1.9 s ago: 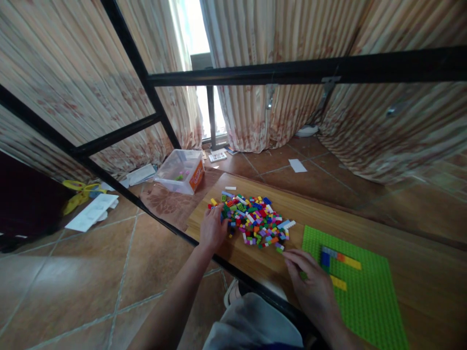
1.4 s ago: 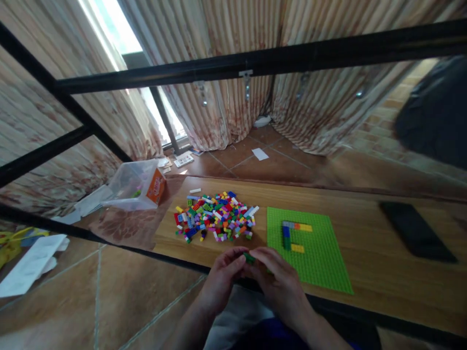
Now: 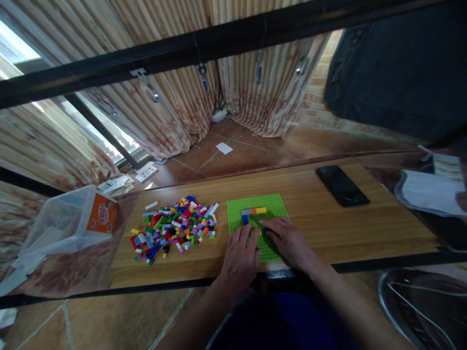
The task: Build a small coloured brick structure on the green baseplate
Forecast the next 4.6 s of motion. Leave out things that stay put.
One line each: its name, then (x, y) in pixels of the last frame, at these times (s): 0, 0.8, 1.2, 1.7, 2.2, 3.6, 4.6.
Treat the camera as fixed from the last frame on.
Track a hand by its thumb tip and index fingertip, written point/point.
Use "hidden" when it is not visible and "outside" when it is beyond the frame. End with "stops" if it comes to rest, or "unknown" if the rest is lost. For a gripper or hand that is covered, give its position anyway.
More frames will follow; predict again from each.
left hand: (258, 250)/(259, 231) (259, 249)/(262, 233) (260, 246)/(262, 233) (262, 236)/(262, 230) (258, 227)/(262, 232) (257, 227)/(260, 231) (244, 226)/(252, 229)
right hand: (268, 232)/(256, 223) (268, 231)/(257, 223) (269, 232)/(261, 221) (279, 228)/(277, 232) (275, 227)/(273, 233) (275, 226)/(276, 235) (278, 221)/(276, 229)

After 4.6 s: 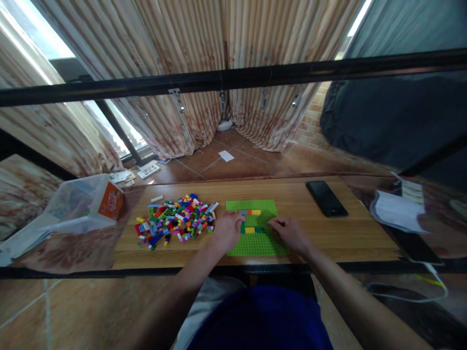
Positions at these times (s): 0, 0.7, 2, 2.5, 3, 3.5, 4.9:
blue brick: hidden hidden (157, 239) (174, 233) (256, 237) (262, 218) (260, 219)
left hand: (240, 223)/(246, 227) (218, 246)/(225, 249) (156, 242)/(158, 236) (179, 235)/(179, 232) (256, 236)/(257, 233) (248, 218)/(250, 209) (255, 218)/(256, 223)
right hand: (270, 222)/(268, 229) (255, 231)/(253, 231) (265, 234)/(264, 229) (269, 237)/(267, 233) (254, 246)/(253, 231) (264, 221)/(261, 212) (264, 216)/(263, 221)

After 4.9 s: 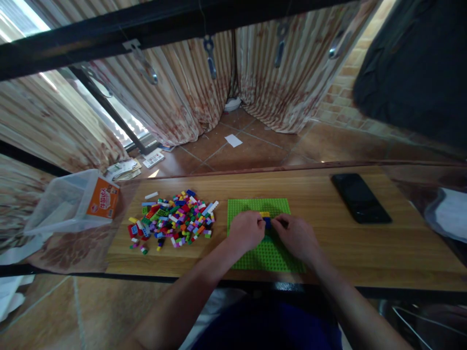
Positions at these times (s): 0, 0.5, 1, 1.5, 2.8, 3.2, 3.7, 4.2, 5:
left hand: (262, 222)/(262, 228) (263, 220)/(264, 225) (262, 221)/(262, 224) (262, 222)/(259, 220) (262, 227)/(262, 227) (264, 227)/(262, 224) (238, 234)/(242, 243) (177, 268)/(184, 272) (148, 249)/(147, 239)
right hand: (273, 220)/(271, 225) (273, 219)/(271, 225) (273, 219)/(270, 225) (274, 219)/(271, 226) (276, 228)/(275, 236) (275, 228)/(274, 235) (280, 209)/(275, 212) (259, 203)/(262, 197) unknown

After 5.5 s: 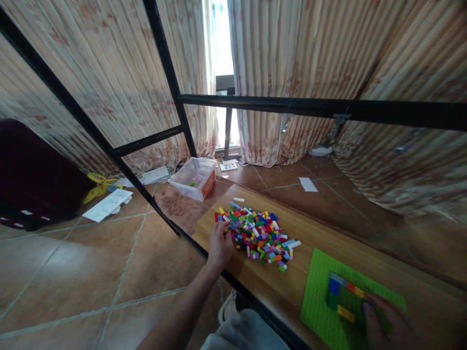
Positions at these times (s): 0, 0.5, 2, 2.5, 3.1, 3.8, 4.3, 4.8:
left hand: (228, 232)/(232, 224) (239, 224)/(242, 220) (245, 223)/(248, 219) (257, 242)/(267, 237) (252, 238)/(255, 233) (267, 233)/(277, 231) (265, 248)/(265, 250) (273, 249)/(273, 249)

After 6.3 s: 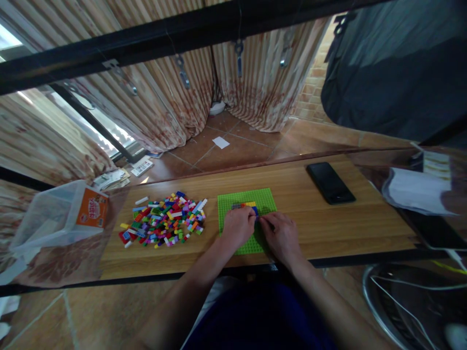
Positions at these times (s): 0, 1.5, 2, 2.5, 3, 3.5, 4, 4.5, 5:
left hand: (253, 216)/(255, 219) (247, 214)/(249, 218) (251, 216)/(252, 223) (253, 219)/(250, 220) (244, 218)/(248, 223) (219, 249)/(224, 254) (224, 254)/(227, 258) (213, 249)/(217, 251) (143, 250)/(145, 243)
right hand: (262, 220)/(259, 222) (261, 216)/(261, 222) (261, 216)/(261, 223) (262, 217)/(262, 224) (262, 214)/(262, 221) (252, 187)/(251, 186) (237, 195)/(236, 192) (239, 195)/(238, 195) (235, 200)/(238, 199)

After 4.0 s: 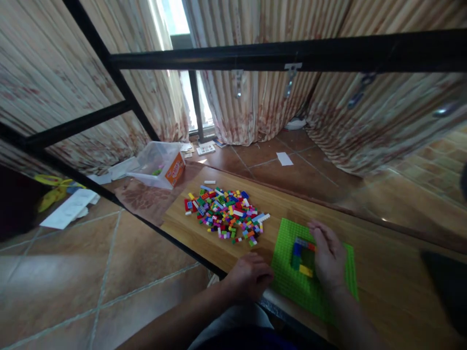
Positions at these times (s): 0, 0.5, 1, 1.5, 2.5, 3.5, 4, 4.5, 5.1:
grey brick: hidden hidden hidden hidden hidden (222, 220) (273, 252) (301, 246) (283, 245)
left hand: (272, 280)/(273, 285) (265, 268)/(268, 272) (201, 224)/(204, 218) (202, 207)/(203, 195) (215, 232)/(215, 222) (223, 227)/(221, 219) (272, 261)/(278, 252) (299, 253)/(309, 245) (283, 250)/(289, 241)
right hand: (316, 230)/(311, 224) (318, 231)/(310, 228) (310, 233)/(308, 232) (286, 259)/(292, 247) (256, 271)/(254, 261) (263, 278)/(262, 264) (321, 287)/(318, 274) (378, 302)/(372, 287) (374, 302)/(368, 291)

